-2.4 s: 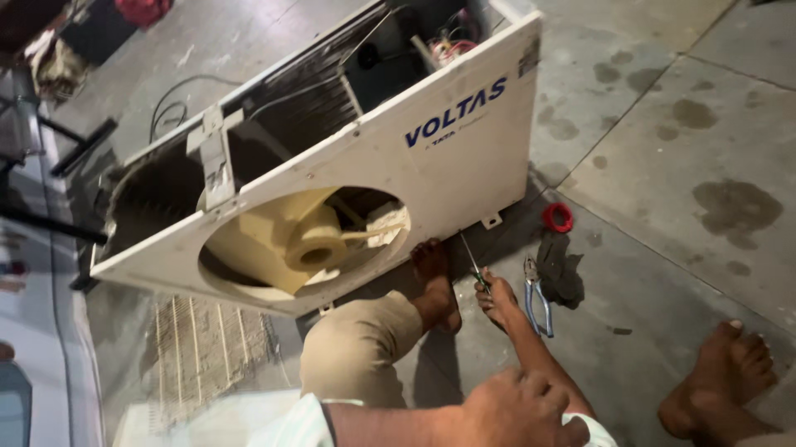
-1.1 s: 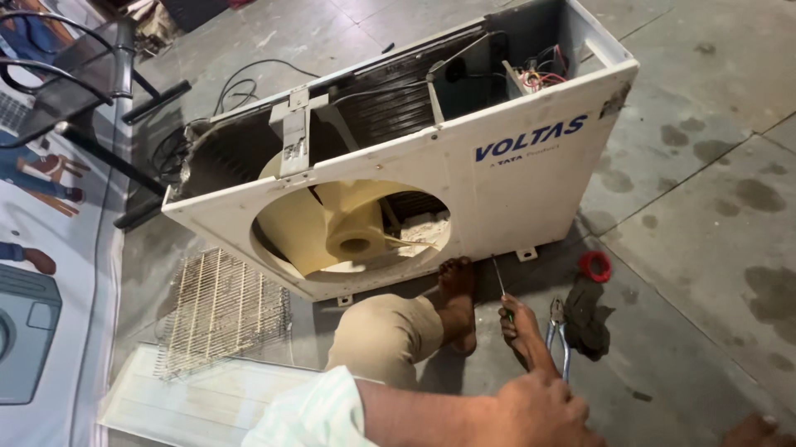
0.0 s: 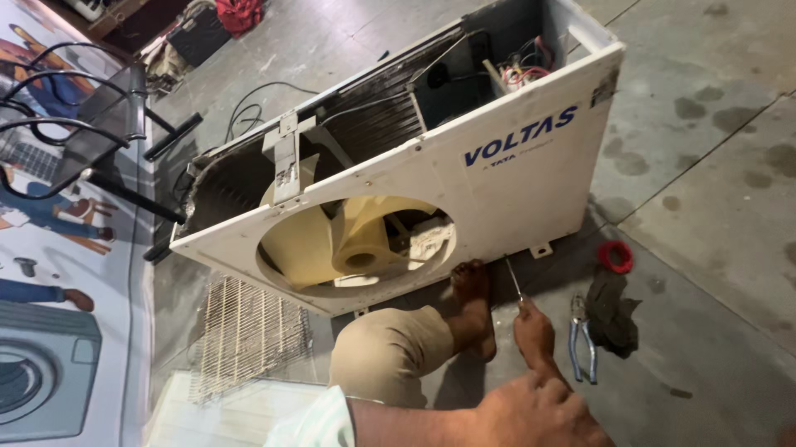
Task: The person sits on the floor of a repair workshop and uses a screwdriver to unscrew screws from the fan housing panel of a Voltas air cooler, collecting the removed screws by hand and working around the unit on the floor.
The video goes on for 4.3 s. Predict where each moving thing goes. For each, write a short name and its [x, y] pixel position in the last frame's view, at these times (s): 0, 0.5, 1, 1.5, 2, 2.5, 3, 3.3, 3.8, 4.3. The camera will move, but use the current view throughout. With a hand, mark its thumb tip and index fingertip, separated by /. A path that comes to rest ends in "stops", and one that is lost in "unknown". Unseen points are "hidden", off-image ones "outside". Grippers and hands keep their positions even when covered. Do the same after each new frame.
green-handled screwdriver: [520, 296] [517, 298] [525, 298] [517, 299] [540, 260] [550, 275] [578, 323] [562, 320] stops
left hand: [568, 445]/[595, 434] outside/[578, 426] [550, 445]/[564, 428] [576, 429]/[584, 397] [489, 181]/[493, 168] [491, 204]/[502, 184] [488, 245]/[503, 204] [472, 254]/[483, 210] [464, 258]/[477, 219] [408, 244]/[405, 213]
right hand: [520, 293]/[521, 281] [512, 293]/[512, 295] [528, 293]/[523, 298] [519, 292]/[513, 305] [553, 267]/[536, 261] [573, 289]/[546, 276] [612, 335]/[565, 325] [598, 333]/[553, 327] [601, 341]/[566, 332] [599, 343]/[567, 331]

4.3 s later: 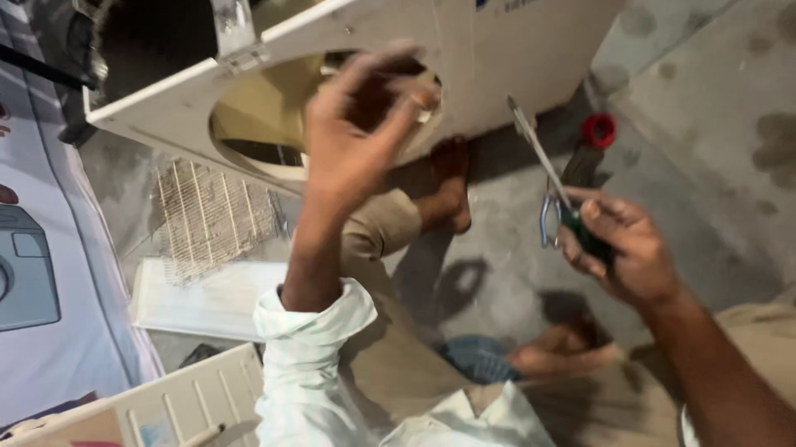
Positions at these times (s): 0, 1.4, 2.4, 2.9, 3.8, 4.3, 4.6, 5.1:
green-handled screwdriver: [560, 192] [523, 235] [533, 198] [523, 195] [556, 180] [566, 165] stops
small metal screw: hidden hidden [463, 130] [454, 133] [530, 125] [546, 125] stops
left hand: [412, 103]/[407, 59] [458, 176]/[459, 167] [451, 126]/[466, 114] [448, 138]/[461, 123] [524, 118]/[537, 115] [547, 112]/[550, 112] [555, 110]/[556, 112] [549, 113]/[554, 112]
right hand: [594, 211]/[562, 200] [551, 252]/[527, 237] [544, 216]/[535, 192] [542, 218]/[529, 195] [557, 198]/[569, 191] [565, 172]/[577, 170] stops

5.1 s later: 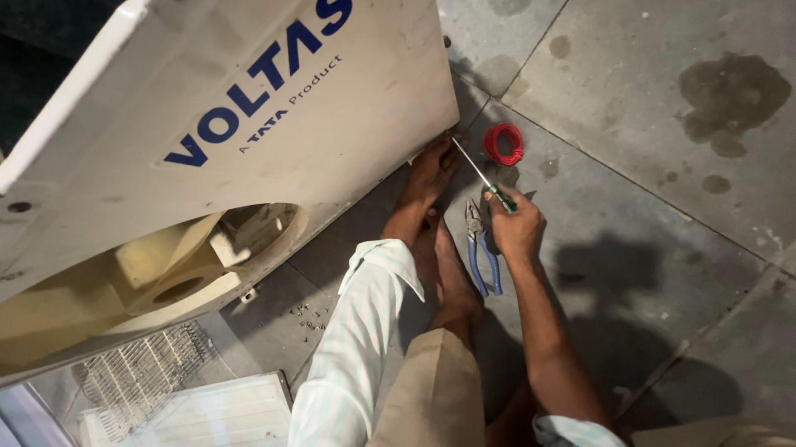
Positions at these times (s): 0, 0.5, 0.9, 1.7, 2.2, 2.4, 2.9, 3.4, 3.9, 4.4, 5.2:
green-handled screwdriver: [488, 184] [489, 182] [479, 183] [496, 174] [495, 174] [484, 185] [457, 196] [463, 176] [492, 177] [482, 186] [475, 191]
left hand: [449, 127]/[454, 122] [454, 131]/[458, 119] [456, 134]/[456, 118] [458, 138]/[456, 119] [456, 133]/[454, 118] [454, 136]/[453, 120] [450, 137]/[451, 122] [452, 130]/[457, 119] [462, 136]/[457, 114] [462, 138]/[455, 116] [455, 140]/[455, 121]
right hand: [490, 195]/[501, 185] [488, 193]/[500, 179] [481, 187]/[490, 186] [496, 180]/[509, 175] [500, 167]/[505, 184] [481, 184]/[488, 184] [451, 198]/[458, 184] [456, 187]/[462, 176] [489, 179]/[497, 181] [477, 189]/[484, 183] [477, 185]/[473, 195]

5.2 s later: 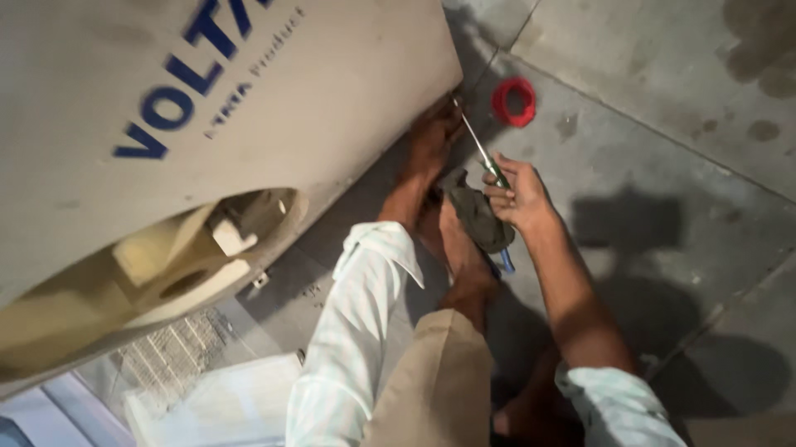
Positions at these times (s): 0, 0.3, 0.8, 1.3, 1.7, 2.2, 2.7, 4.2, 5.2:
green-handled screwdriver: [485, 155] [483, 150] [486, 140] [484, 141] [483, 143] [478, 142] [477, 145] [483, 140] [480, 136]
left hand: [460, 100]/[459, 78] [462, 96]/[460, 72] [468, 101]/[469, 88] [500, 352]/[523, 309] [500, 330]/[503, 299] [511, 343]/[521, 297] [484, 348]/[491, 282] [441, 396]/[431, 321] [341, 179]/[176, 25]
right hand: [487, 149]/[483, 160] [478, 151]/[486, 146] [494, 135]/[498, 139] [466, 169]/[470, 155] [486, 152]/[491, 140] [469, 153]/[472, 141] [463, 149]/[472, 132] [475, 133]/[467, 127] [476, 140]/[479, 129]

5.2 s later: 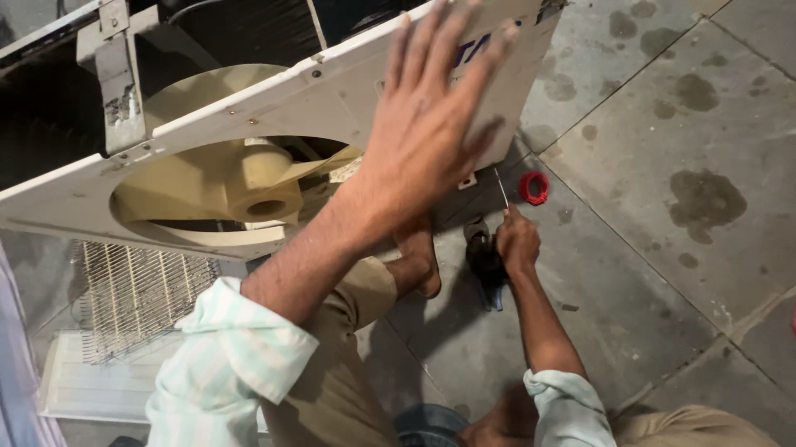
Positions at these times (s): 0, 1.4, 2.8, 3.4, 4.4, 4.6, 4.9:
left hand: [490, 143]/[500, 47] [444, 111]/[406, 16] [454, 114]/[414, 34] [450, 113]/[411, 23] [443, 113]/[408, 18] stops

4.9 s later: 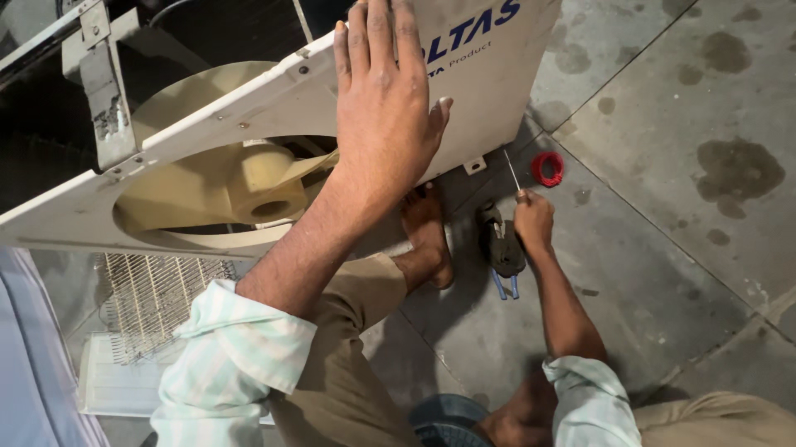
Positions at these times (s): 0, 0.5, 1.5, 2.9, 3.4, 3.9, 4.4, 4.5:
green-handled screwdriver: [517, 186] [517, 184] [516, 190] [351, 267] [316, 305] [364, 293] [414, 291] [416, 293]
left hand: [442, 102]/outside [445, 97]/outside [448, 83]/outside [245, 262]/[245, 245] [229, 359]/[224, 339] [329, 321]/[327, 307] [361, 325]/[366, 313] [364, 325]/[368, 313]
right hand: [522, 185]/[521, 186] [519, 189]/[518, 185] [511, 179]/[514, 189] [360, 260]/[363, 253] [320, 297]/[321, 293] [374, 291]/[372, 286] [418, 295]/[422, 287] [420, 295]/[423, 288]

